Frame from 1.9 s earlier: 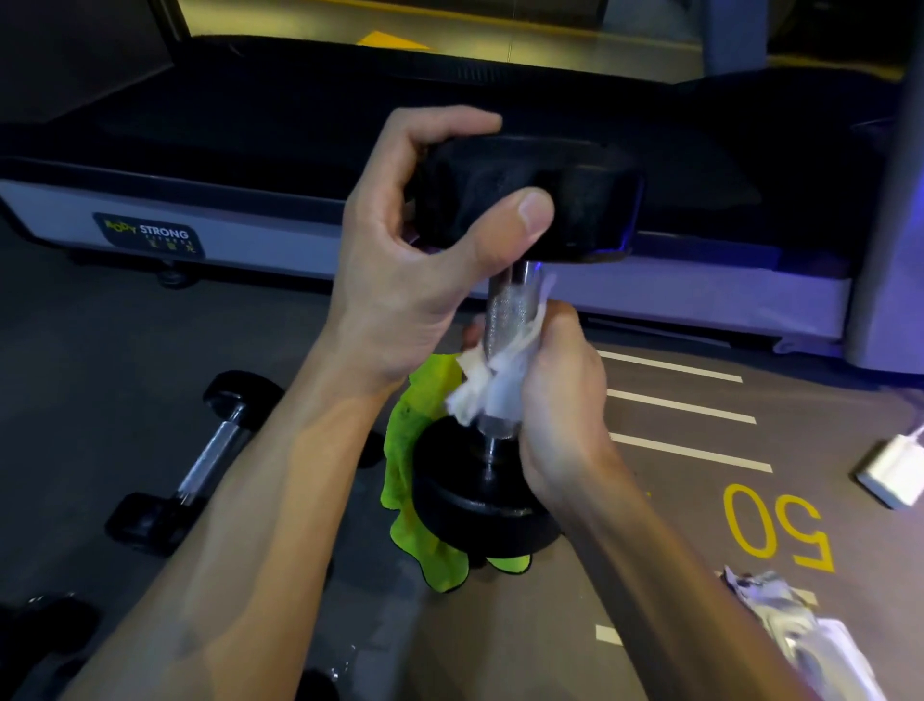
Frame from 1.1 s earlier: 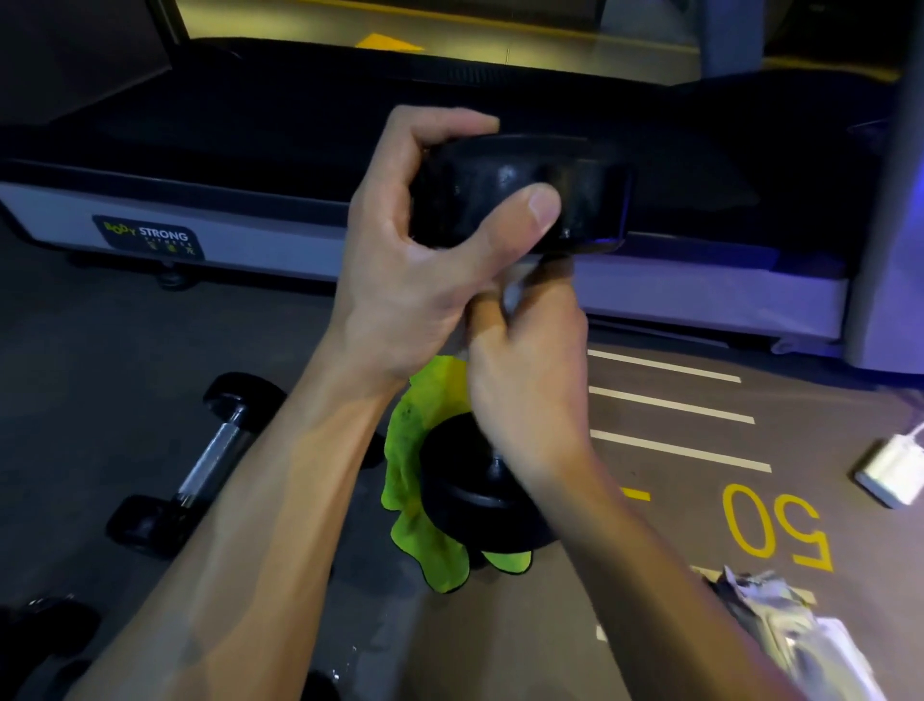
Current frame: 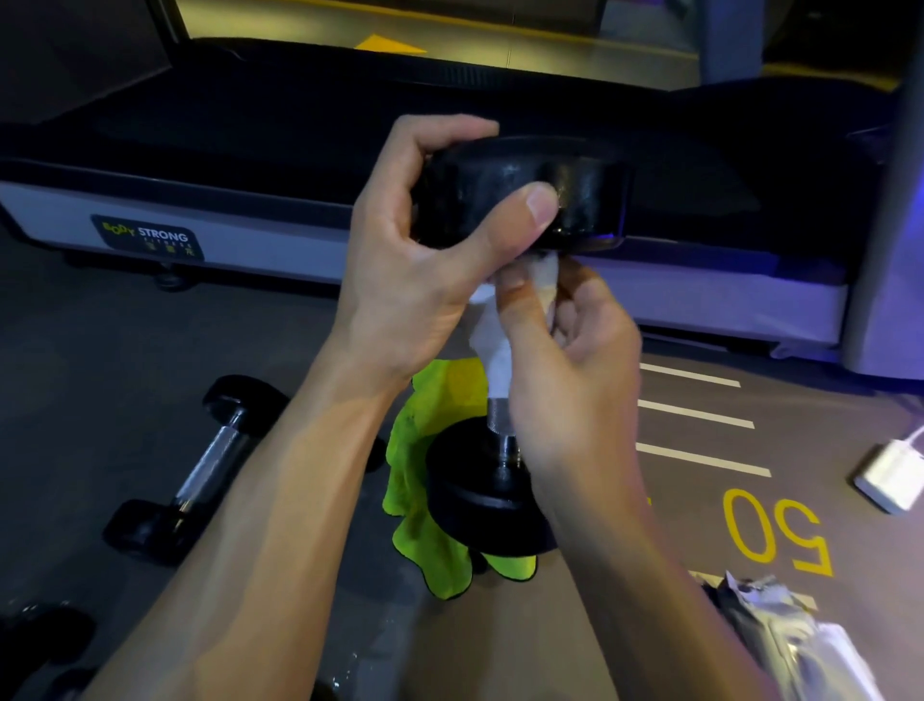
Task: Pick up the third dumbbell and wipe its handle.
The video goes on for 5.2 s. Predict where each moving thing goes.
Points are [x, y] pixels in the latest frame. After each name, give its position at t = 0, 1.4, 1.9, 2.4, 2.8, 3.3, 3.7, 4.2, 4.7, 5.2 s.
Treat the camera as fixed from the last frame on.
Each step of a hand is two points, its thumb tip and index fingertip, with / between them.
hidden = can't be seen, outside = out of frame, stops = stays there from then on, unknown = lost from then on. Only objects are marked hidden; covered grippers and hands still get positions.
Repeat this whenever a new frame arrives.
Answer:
large black dumbbell with straight chrome handle: [511, 347] [508, 343] [505, 351] [510, 353] [513, 356] [515, 352] [516, 358] [514, 361] [502, 357] [473, 337]
white wet wipe: [505, 327] [496, 414] [511, 504] [400, 505] [558, 384] [511, 396] [483, 360] [496, 323] [516, 441] [506, 397]
left hand: [527, 207]/[485, 157] [512, 209]/[474, 164] [509, 205]/[467, 158] [513, 213]/[474, 163] [521, 221]/[482, 168] [527, 213]/[483, 160] [531, 219]/[491, 161] [520, 225]/[482, 158] [525, 227]/[444, 149] [477, 309]/[484, 324]
right hand: [522, 270]/[508, 274] [487, 412]/[480, 391] [530, 526]/[503, 460] [413, 516]/[405, 506] [550, 358]/[522, 394] [536, 374]/[466, 376] [535, 317]/[479, 356] [554, 251]/[478, 289] [523, 452]/[499, 472] [518, 408]/[475, 414]

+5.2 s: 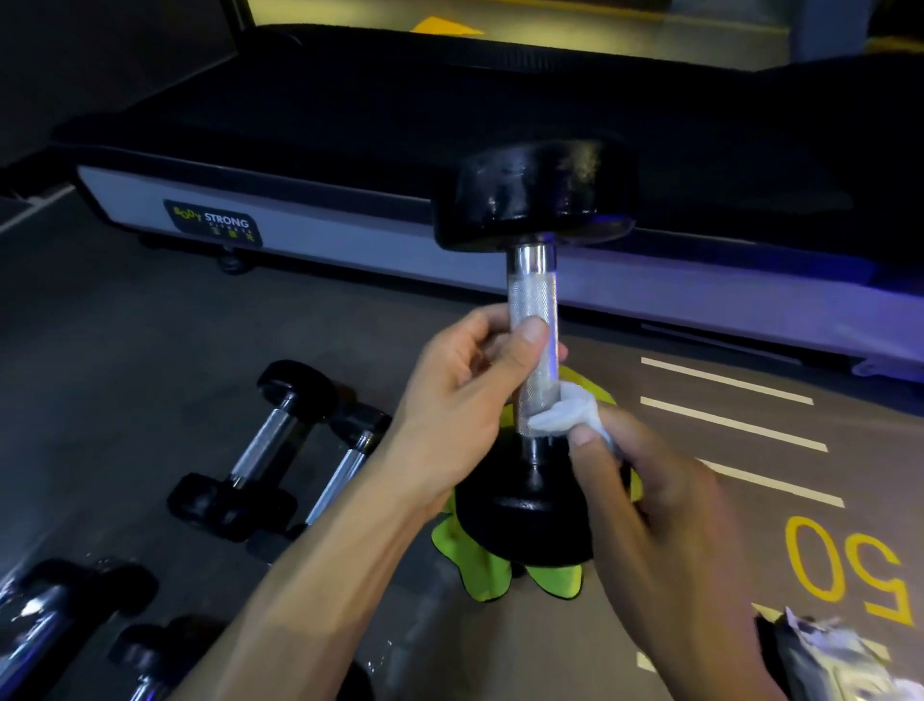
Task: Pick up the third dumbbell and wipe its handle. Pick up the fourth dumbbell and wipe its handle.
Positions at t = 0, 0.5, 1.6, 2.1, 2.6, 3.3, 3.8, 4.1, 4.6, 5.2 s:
large black dumbbell with straight chrome handle: [536, 347] [255, 337] [174, 416] stops
small black dumbbell with contoured chrome handle: [147, 689] [147, 689] [147, 689] [147, 689] outside [211, 591] [527, 352] [567, 371] [563, 368] [567, 363]
white wet wipe: [572, 416] [400, 398] [289, 440] [283, 613] outside [439, 525] [675, 474] [695, 465] [634, 444] [609, 445]
left hand: [543, 318]/[548, 333] [269, 307]/[285, 320] [193, 397]/[178, 403] [130, 591]/[133, 591] [160, 681]/outside [212, 527]/[236, 522] [544, 269]/[545, 262] [591, 303]/[570, 282] [607, 300]/[543, 256] [603, 298]/[532, 212]
right hand: [584, 429]/[537, 432] [415, 389]/[393, 386] [265, 447]/[285, 432] [298, 581]/[286, 593] [312, 667]/[287, 699] [473, 511]/[437, 506] [698, 477]/[679, 443] [706, 469]/[697, 441] [675, 466]/[624, 446] [597, 488]/[559, 458]

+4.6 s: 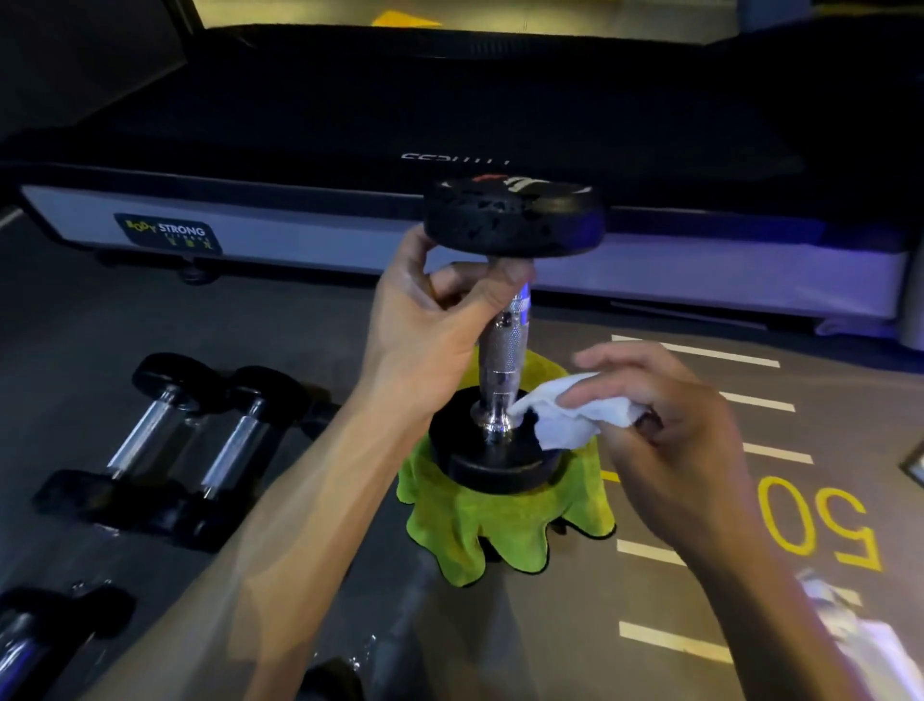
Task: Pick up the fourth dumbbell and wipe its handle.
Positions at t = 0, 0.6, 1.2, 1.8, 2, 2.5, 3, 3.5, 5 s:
white wet wipe: [573, 412] [546, 414] [543, 416] [488, 437] [514, 432] [507, 427] [516, 397] [494, 391] [528, 254]
left hand: [531, 271]/[474, 234] [527, 268]/[454, 189] [500, 226]/[465, 163] [506, 241]/[469, 177] [503, 230]/[466, 172] [513, 221]/[469, 173] [509, 217]/[470, 166] [511, 218]/[461, 166] [494, 165]/[486, 171]
right hand: [614, 430]/[561, 414] [531, 456]/[503, 432] [532, 421]/[513, 406] [468, 437]/[456, 441] [498, 433]/[493, 438] [494, 419]/[485, 426] [506, 429]/[502, 422] [497, 399]/[475, 393] [530, 263]/[542, 245]

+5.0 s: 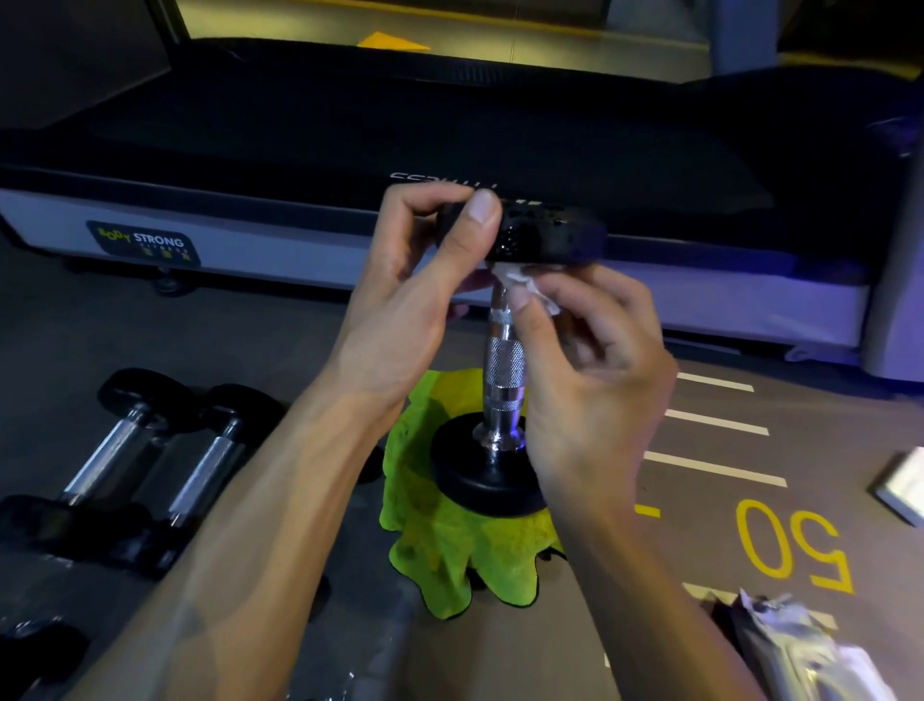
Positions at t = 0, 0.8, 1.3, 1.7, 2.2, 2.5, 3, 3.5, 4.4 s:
white wet wipe: [525, 286] [512, 289] [511, 288] [551, 315] [499, 334] [497, 347] [610, 404] [492, 440] [450, 447]
left hand: [497, 200]/[487, 204] [481, 197]/[473, 204] [508, 216]/[490, 207] [500, 207]/[483, 206] [493, 204]/[478, 206] [510, 203]/[484, 203] [482, 203]/[497, 194] [479, 195]/[519, 189] [479, 219]/[520, 217]
right hand: [527, 295]/[540, 278] [498, 368]/[514, 281] [484, 377]/[469, 314] [538, 344]/[535, 318] [520, 371]/[498, 331] [513, 368]/[493, 339] [600, 419]/[606, 427] [501, 459]/[479, 449] [474, 467]/[448, 463]

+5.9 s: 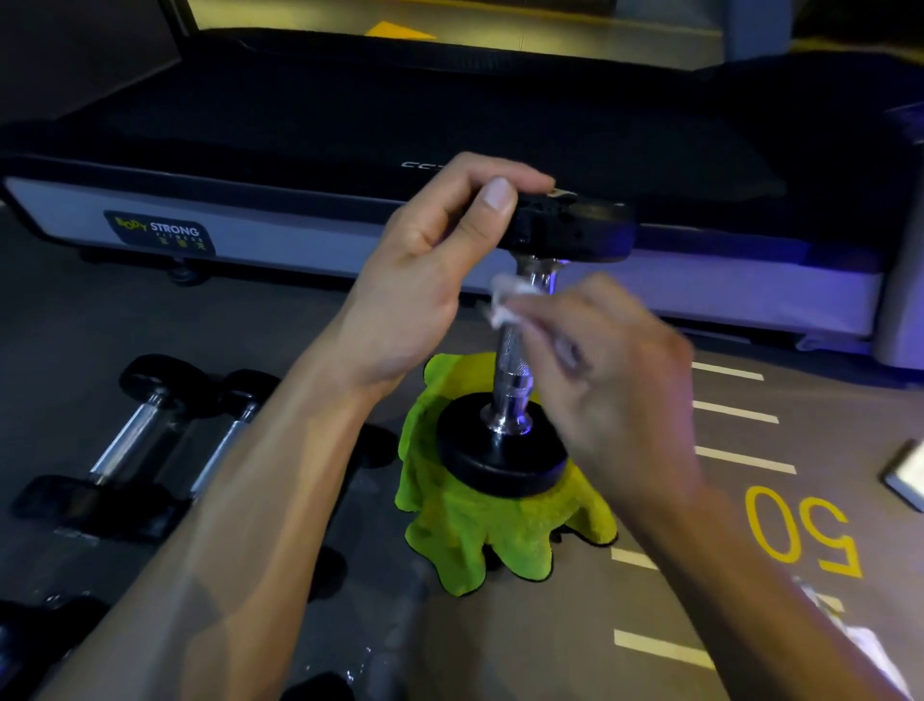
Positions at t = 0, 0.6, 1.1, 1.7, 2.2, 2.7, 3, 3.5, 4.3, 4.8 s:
small black dumbbell with contoured chrome handle: [518, 348] [522, 346] [524, 340] [528, 342] [521, 342] [518, 344] [517, 342] [504, 341] [492, 339] [513, 341]
white wet wipe: [511, 299] [531, 297] [548, 277] [542, 274] [525, 355] [544, 308] [556, 278] [531, 286] [481, 356] [478, 412]
left hand: [500, 193]/[545, 192] [510, 185]/[549, 189] [506, 176]/[543, 183] [519, 184]/[553, 186] [497, 187]/[536, 190] [540, 189]/[540, 195] [526, 184]/[527, 190] [495, 189]/[502, 189] [481, 183]/[481, 185] [520, 184]/[515, 190]
right hand: [523, 328]/[510, 308] [556, 324]/[546, 302] [547, 320]/[564, 272] [500, 346]/[520, 271] [508, 407]/[512, 352] [550, 339]/[559, 303] [560, 303]/[561, 259] [546, 303]/[545, 269] [494, 360]/[484, 349] [481, 416]/[478, 424]

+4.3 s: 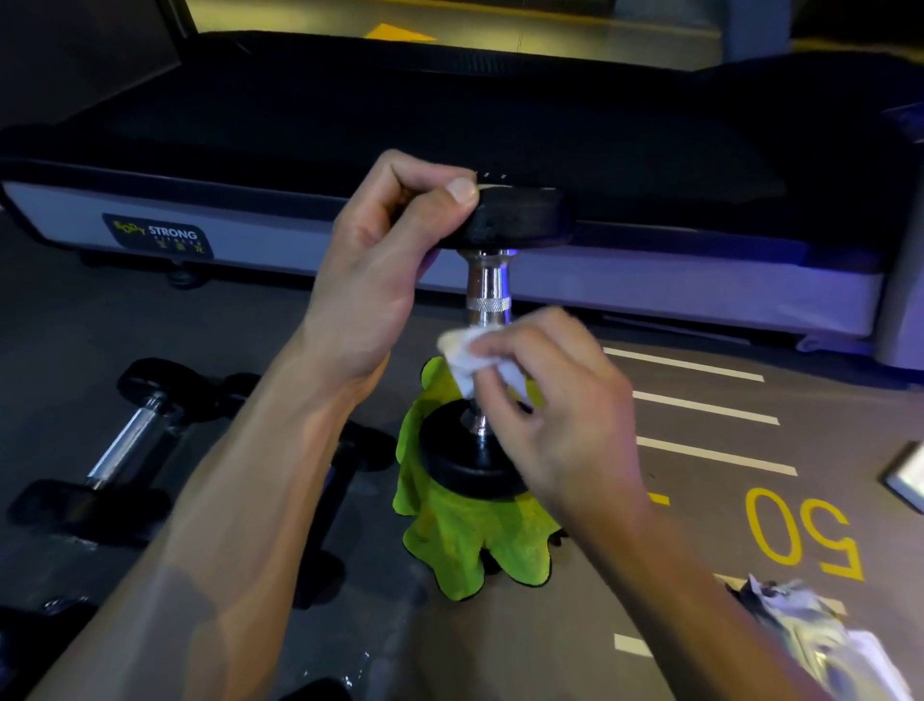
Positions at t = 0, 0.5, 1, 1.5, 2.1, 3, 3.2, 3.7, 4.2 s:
small black dumbbell with contoured chrome handle: [487, 344] [508, 346] [508, 349] [495, 345] [476, 346] [461, 343] stops
white wet wipe: [476, 360] [474, 417] [503, 435] [505, 375] [489, 423] [483, 370] [478, 301] [463, 323] [469, 293]
left hand: [474, 187]/[474, 189] [514, 188]/[509, 194] [517, 198]/[506, 200] [493, 183]/[500, 189] [481, 193]/[463, 193] [454, 201]/[442, 194] [456, 204]/[443, 193] [456, 198]/[445, 190] [466, 203]/[457, 192]
right hand: [490, 364]/[480, 353] [477, 420]/[474, 429] [507, 437]/[489, 436] [511, 373]/[512, 369] [493, 422]/[502, 425] [503, 363]/[491, 362] [511, 306]/[500, 294] [471, 349]/[460, 305] [482, 290]/[478, 265]

